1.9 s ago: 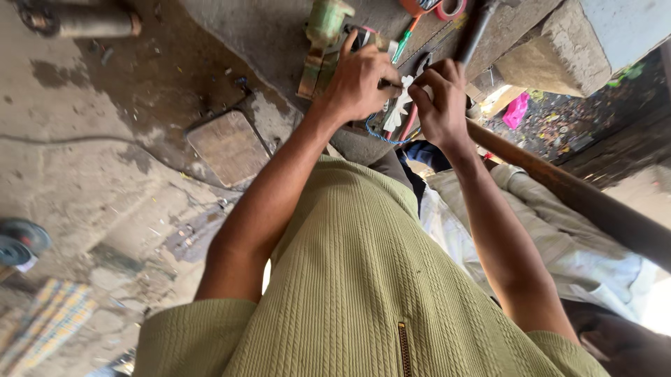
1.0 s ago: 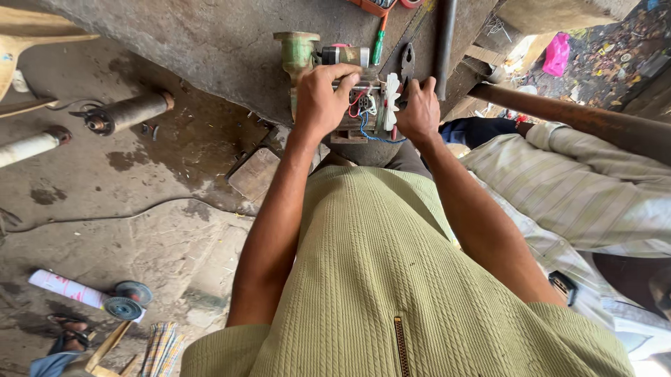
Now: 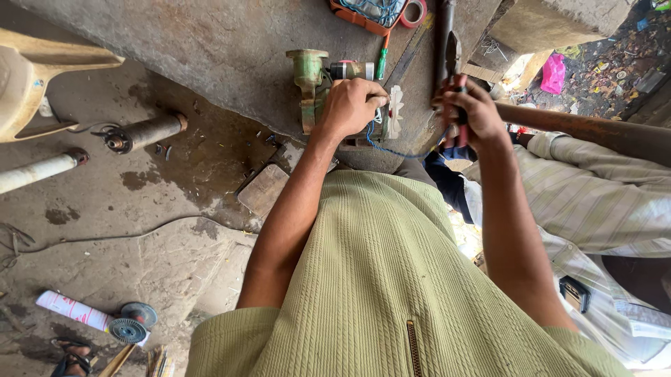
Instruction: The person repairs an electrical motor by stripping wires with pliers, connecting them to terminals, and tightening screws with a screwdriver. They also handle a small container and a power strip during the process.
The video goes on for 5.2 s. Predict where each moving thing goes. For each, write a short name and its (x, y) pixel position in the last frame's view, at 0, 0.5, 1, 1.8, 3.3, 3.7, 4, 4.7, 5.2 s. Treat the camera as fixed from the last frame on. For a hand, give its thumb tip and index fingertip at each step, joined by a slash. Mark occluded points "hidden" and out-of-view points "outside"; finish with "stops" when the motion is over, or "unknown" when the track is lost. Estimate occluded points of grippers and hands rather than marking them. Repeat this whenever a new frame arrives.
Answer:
red-handled pliers: (454, 82) (426, 123) (419, 121) (416, 110) (428, 58) (426, 36) stops
left hand: (385, 99)/(387, 97) (382, 94)/(381, 88) (392, 88)/(391, 87) (397, 89)/(399, 83) (377, 84)/(375, 82) (376, 84)/(377, 82) (377, 95)/(373, 84) (374, 90)/(373, 88) (377, 93)/(382, 86)
right hand: (444, 93)/(441, 81) (422, 153)/(433, 148) (425, 151)/(426, 141) (420, 139)/(422, 127) (408, 87)/(425, 42) (412, 70)/(406, 66) (389, 87)/(381, 84) (392, 82)/(390, 78) (401, 71)/(397, 72)

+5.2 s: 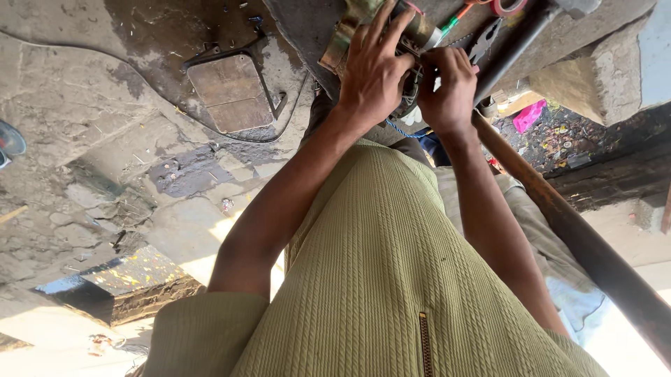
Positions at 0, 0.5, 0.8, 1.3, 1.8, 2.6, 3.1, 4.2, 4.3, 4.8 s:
red-handled pliers: (480, 46) (480, 46) (480, 46) (469, 52) (476, 70) (440, 91) (443, 93) (464, 47) stops
left hand: (393, 66)/(403, 63) (406, 67)/(412, 62) (421, 63)/(426, 60) (426, 62)/(426, 62) (428, 63)/(428, 57) (429, 60)/(427, 60) (429, 60)/(426, 57) (403, 71)/(410, 76) (396, 78)/(404, 81) (391, 88)/(407, 89)
right hand: (431, 62)/(428, 61) (424, 67)/(427, 59) (440, 67)/(439, 61) (442, 78)/(460, 71) (462, 79)/(467, 83) (427, 116)/(436, 113) (428, 113)/(431, 104) (415, 83)/(411, 69) (408, 86)/(405, 69) (407, 86)/(404, 86)

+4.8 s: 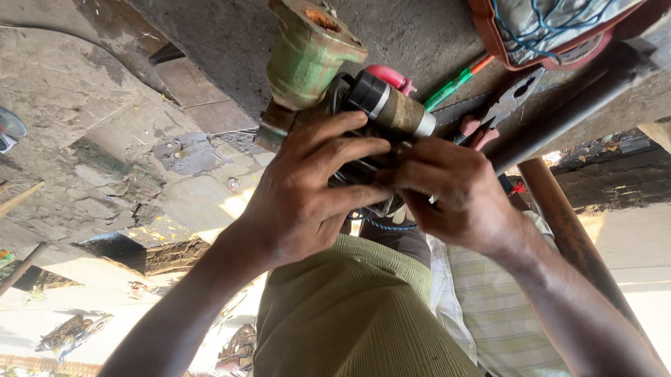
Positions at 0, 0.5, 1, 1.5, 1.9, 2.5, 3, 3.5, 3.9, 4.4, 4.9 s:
left hand: (360, 190)/(382, 198) (371, 191)/(370, 178) (374, 190)/(367, 179) (359, 188)/(369, 170) (354, 191)/(361, 177) (349, 192)/(356, 179) (352, 188)/(359, 178) (353, 190)/(361, 178) (353, 191)/(358, 178) (356, 184)/(358, 172) (351, 192)/(357, 176)
right hand: (388, 179)/(383, 183) (402, 192)/(383, 175) (400, 196)/(395, 182) (400, 206)/(384, 175) (405, 215)/(380, 183) (401, 215)/(383, 174) (395, 208)/(375, 174) (402, 216)/(379, 177) (408, 214)/(383, 182) (406, 218)/(375, 194) (402, 215)/(378, 196)

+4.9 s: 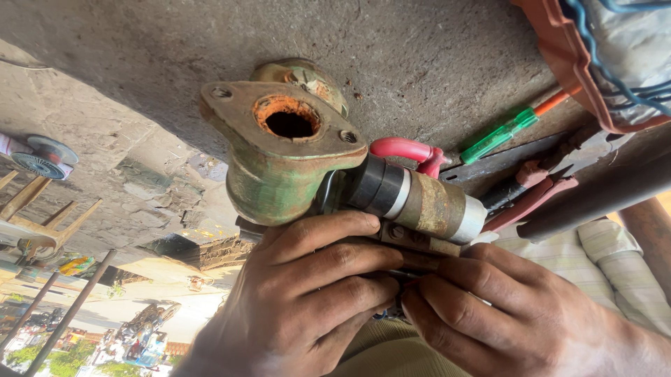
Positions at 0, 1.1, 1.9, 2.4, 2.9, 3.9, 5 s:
green and orange screwdriver: (511, 128) (511, 128) (508, 120) outside outside outside (414, 313)
left hand: (378, 307)/(384, 290) (386, 289)/(390, 279) (384, 283)/(379, 279) (366, 253)/(419, 265) (369, 234)/(411, 249) (386, 214)/(421, 231) (400, 210)/(432, 226)
right hand: (451, 317)/(416, 298) (441, 315)/(405, 285) (523, 151)/(481, 129) outside outside outside (451, 307)/(449, 296)

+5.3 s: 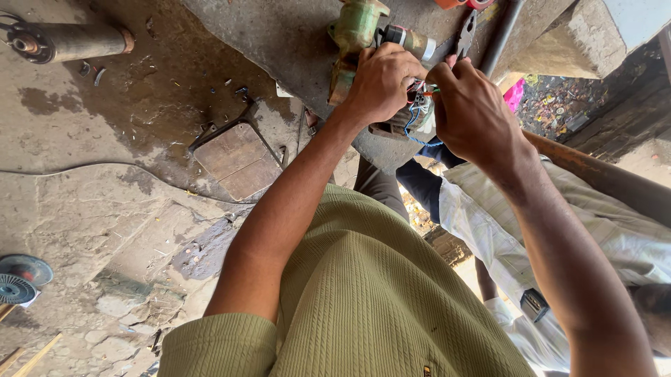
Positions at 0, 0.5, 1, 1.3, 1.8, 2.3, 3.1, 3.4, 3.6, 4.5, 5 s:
green and orange screwdriver: (431, 93) (448, 92) (446, 92) (451, 110) (450, 110) (446, 113) (450, 116) (456, 106) (443, 111) (459, 117) (453, 102)
left hand: (411, 77)/(425, 78) (408, 77)/(426, 77) (428, 63)/(426, 84) (422, 74)/(422, 85) (426, 93)/(416, 98) (422, 99)/(421, 98) (422, 95)/(421, 96) (427, 96)/(425, 94) (426, 103)/(425, 98) (427, 101)/(422, 102) (428, 90)/(427, 90)
right hand: (431, 90)/(433, 79) (450, 93)/(447, 75) (446, 95)/(458, 54) (453, 122)/(462, 109) (456, 117)/(467, 108) (448, 134)/(453, 107) (458, 131)/(454, 114) (454, 119)/(461, 89) (453, 126)/(455, 105) (467, 125)/(470, 109) (460, 111)/(459, 96)

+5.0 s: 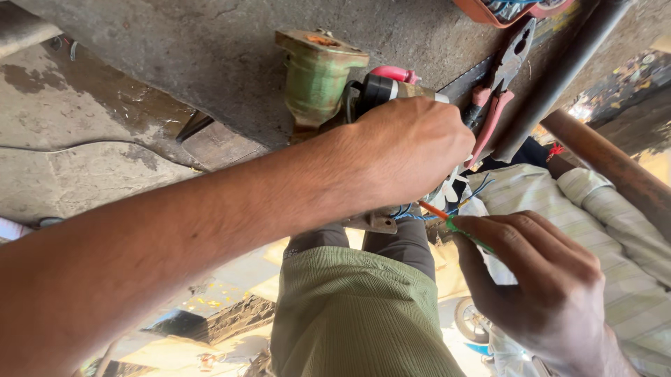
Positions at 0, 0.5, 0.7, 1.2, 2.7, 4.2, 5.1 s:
green and orange screwdriver: (453, 223) (468, 221) (447, 214) (451, 201) (462, 169) (438, 171) (435, 169)
left hand: (430, 159)/(429, 155) (439, 137)/(455, 117) (422, 141)/(439, 122) (426, 120)/(440, 109) (418, 115)/(439, 97) (437, 107)/(444, 102) (430, 120)/(431, 124)
right hand: (463, 237)/(463, 221) (466, 221)/(473, 215) (452, 220)/(458, 214) (466, 210)/(478, 188) (454, 176)/(479, 163) (466, 176)/(460, 170) (459, 186)/(460, 179)

